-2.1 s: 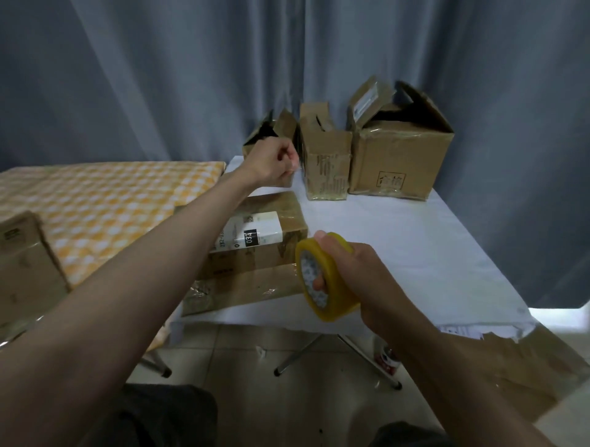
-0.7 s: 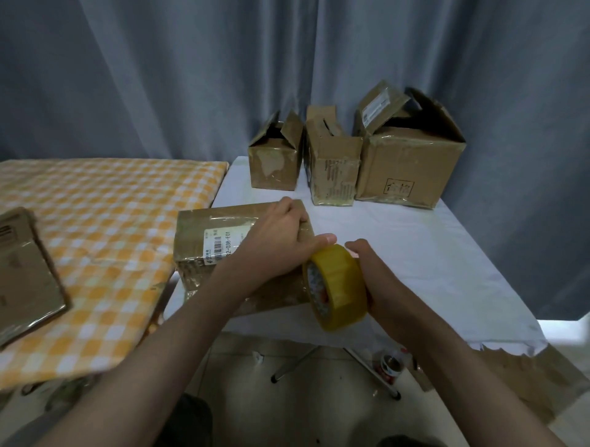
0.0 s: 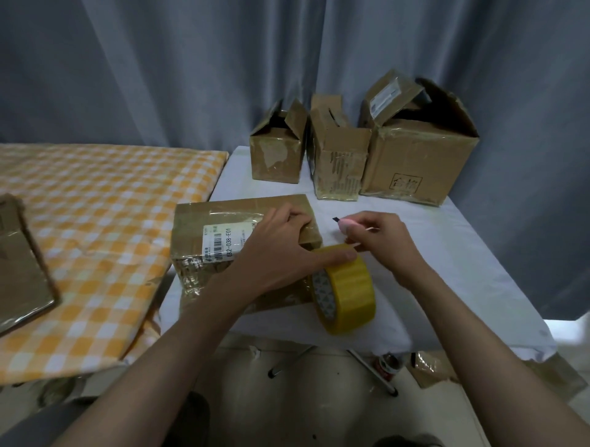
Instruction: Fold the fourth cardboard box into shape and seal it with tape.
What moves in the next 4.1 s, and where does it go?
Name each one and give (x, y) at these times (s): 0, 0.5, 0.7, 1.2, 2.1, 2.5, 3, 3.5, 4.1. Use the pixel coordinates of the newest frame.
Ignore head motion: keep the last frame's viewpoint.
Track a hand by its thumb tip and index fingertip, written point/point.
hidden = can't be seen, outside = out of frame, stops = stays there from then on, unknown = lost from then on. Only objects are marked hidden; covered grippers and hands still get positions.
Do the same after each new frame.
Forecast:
yellow roll of packing tape: (342, 288) (342, 290) (342, 291) (343, 290) (342, 290) (343, 290) (343, 293) (342, 291) (354, 297)
small pink box cutter: (349, 226) (356, 220) (345, 231) (347, 230) (386, 249) hidden hidden hidden hidden
left hand: (352, 252)/(316, 214) (353, 253)/(318, 216) (355, 253)/(319, 222) (354, 253)/(318, 217) (351, 253)/(313, 214) (353, 255)/(314, 216) (342, 220)/(318, 225) (328, 230)/(311, 219) (325, 250)/(308, 216)
right hand: (345, 223)/(342, 223) (352, 224)/(342, 216) (343, 236)/(336, 226) (346, 233)/(335, 226) (388, 255)/(386, 251) (358, 225)/(356, 245) (329, 241)/(324, 249) (328, 241)/(330, 248) (354, 245)/(347, 249)

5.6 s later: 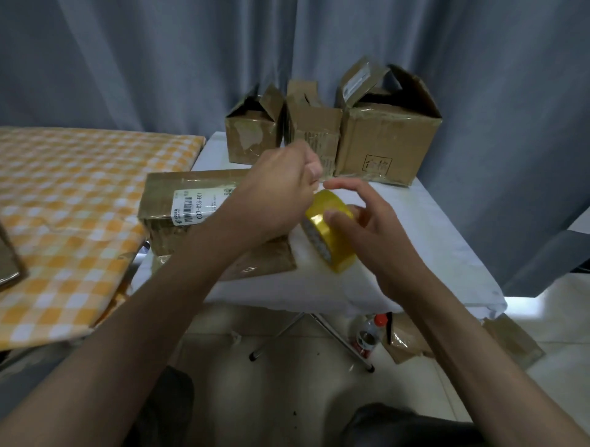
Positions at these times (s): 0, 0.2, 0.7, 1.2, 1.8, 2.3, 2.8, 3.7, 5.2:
small cardboard box with white barcode label: (212, 219) (212, 219) (212, 219) (207, 222) (189, 225) (192, 227) stops
yellow roll of packing tape: (330, 230) (346, 217) (332, 218) (331, 199) (341, 205) stops
left hand: (305, 169)/(318, 180) (327, 155)/(323, 160) (316, 176)/(304, 158) (274, 218)/(283, 188) (274, 237)/(273, 211) (269, 245)/(272, 210) (283, 227)/(271, 219) (272, 230)/(266, 217) (277, 238)/(267, 216)
right hand: (327, 207)/(325, 185) (345, 195)/(352, 191) (333, 193)/(340, 187) (329, 208)/(331, 185) (272, 179)/(267, 178) (278, 184)/(271, 184) (285, 195)/(275, 191) (284, 208)/(282, 201) (281, 214)/(280, 190)

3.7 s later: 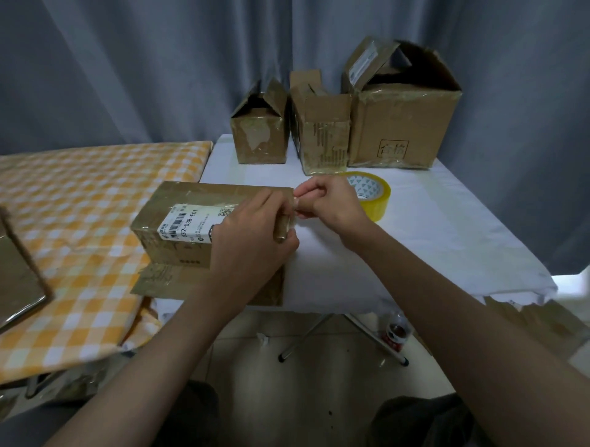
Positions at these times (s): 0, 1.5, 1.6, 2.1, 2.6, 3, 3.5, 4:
small cardboard box with white barcode label: (214, 238) (210, 235) (210, 235) (228, 227) (240, 213) stops
yellow roll of packing tape: (361, 196) (361, 196) (361, 196) (361, 196) (361, 196) (347, 196) (350, 185) (354, 209)
left hand: (290, 230)/(283, 216) (297, 238)/(283, 215) (295, 244)/(281, 206) (178, 180)/(169, 183) (197, 188)/(186, 173) (244, 234)/(225, 190) (292, 178)/(293, 155) (334, 174)/(336, 166)
right hand: (300, 205)/(298, 198) (298, 212)/(294, 187) (303, 205)/(295, 206) (283, 201)/(295, 193) (271, 188)/(302, 168) (339, 204)/(341, 197) (361, 202)/(355, 186) (368, 222)/(359, 205)

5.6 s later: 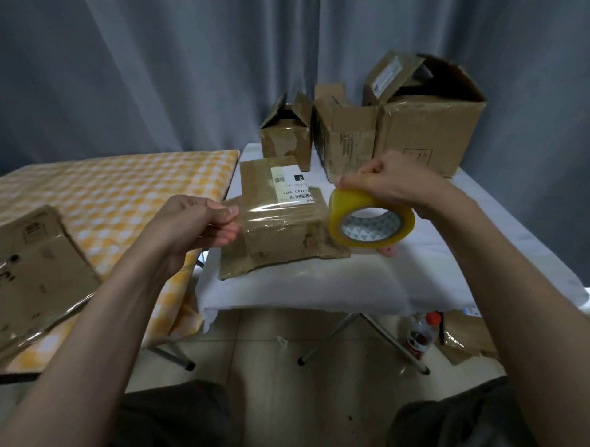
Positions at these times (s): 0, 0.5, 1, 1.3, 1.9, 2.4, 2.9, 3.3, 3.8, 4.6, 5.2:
small cardboard box with white barcode label: (280, 216) (280, 216) (280, 216) (276, 216) (272, 216) (275, 216) (274, 218) (273, 218) (273, 218) (271, 214) (269, 212)
yellow roll of packing tape: (371, 217) (365, 228) (360, 224) (361, 220) (355, 213) (355, 208) (354, 209) (353, 208) (355, 209) (352, 210) (364, 207)
small pink box cutter: (387, 250) (387, 250) (387, 250) (387, 250) (387, 250) (390, 242) (382, 214) (348, 215) (378, 241) (399, 245) (399, 245)
left hand: (238, 211)/(236, 218) (246, 229)/(238, 241) (299, 188)/(295, 171) (303, 204)/(286, 184) (304, 204)/(289, 182) (312, 203)/(337, 187) (309, 204)/(335, 187) (309, 204)/(335, 187) (310, 203)/(335, 186) (312, 204)/(320, 192) (312, 202)/(308, 194)
right hand: (331, 176)/(353, 193) (324, 201)/(349, 205) (318, 198)/(344, 211) (316, 193)/(347, 199) (311, 189)/(348, 199) (384, 227)/(392, 230) (368, 216)/(376, 212) (338, 210)/(339, 205) (372, 246)/(376, 239) (329, 201)/(312, 199) (332, 218)/(327, 219)

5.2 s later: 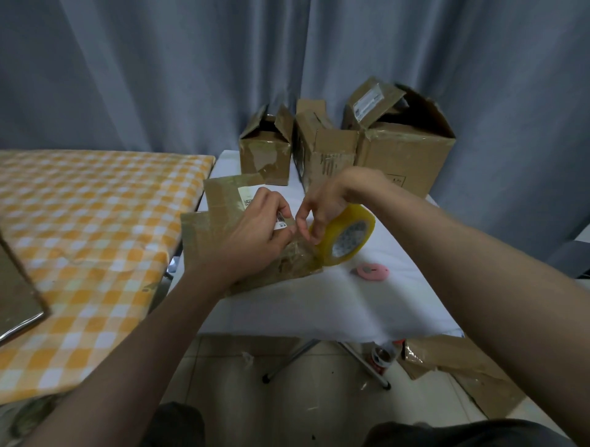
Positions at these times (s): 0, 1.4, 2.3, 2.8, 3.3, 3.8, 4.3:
yellow roll of packing tape: (344, 234) (339, 253) (348, 230) (342, 231) stops
left hand: (292, 224)/(289, 216) (328, 208)/(334, 207) (316, 199)/(308, 181) (242, 207)/(247, 207) (233, 226)/(221, 231) (264, 258)/(238, 240) (247, 272)/(241, 242)
right hand: (311, 241)/(306, 242) (338, 225)/(347, 193) (344, 218)/(352, 200) (339, 242)/(325, 231) (292, 228)/(290, 226) (277, 252)/(282, 236) (292, 245)/(283, 230)

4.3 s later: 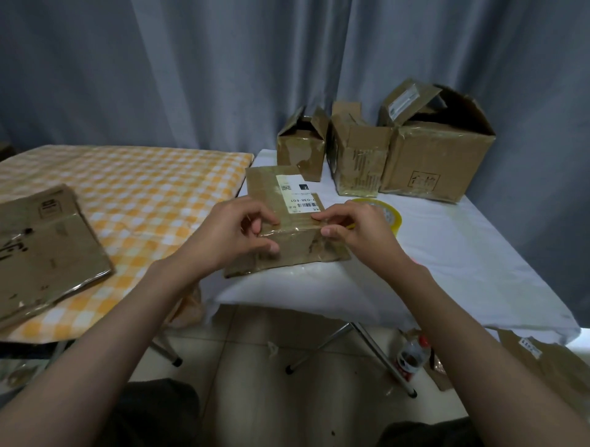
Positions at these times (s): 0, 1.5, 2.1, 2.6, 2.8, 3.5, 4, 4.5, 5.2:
small cardboard box with white barcode label: (283, 221) (282, 216) (284, 210) (277, 208) (276, 213) (273, 142) (276, 209) (270, 214) (272, 222)
left hand: (279, 248)/(276, 222) (314, 230)/(312, 202) (276, 209)/(253, 212) (229, 183)/(236, 184) (235, 191)/(231, 190) (223, 168)/(202, 156) (246, 247)/(215, 211) (245, 210)/(213, 187) (260, 221)/(250, 222)
right hand: (322, 229)/(314, 215) (320, 230)/(316, 217) (314, 198)/(317, 195) (313, 197)/(311, 206) (321, 170)/(327, 163) (343, 132)/(342, 161) (328, 210)/(334, 196) (321, 178)/(340, 170) (291, 201)/(294, 191)

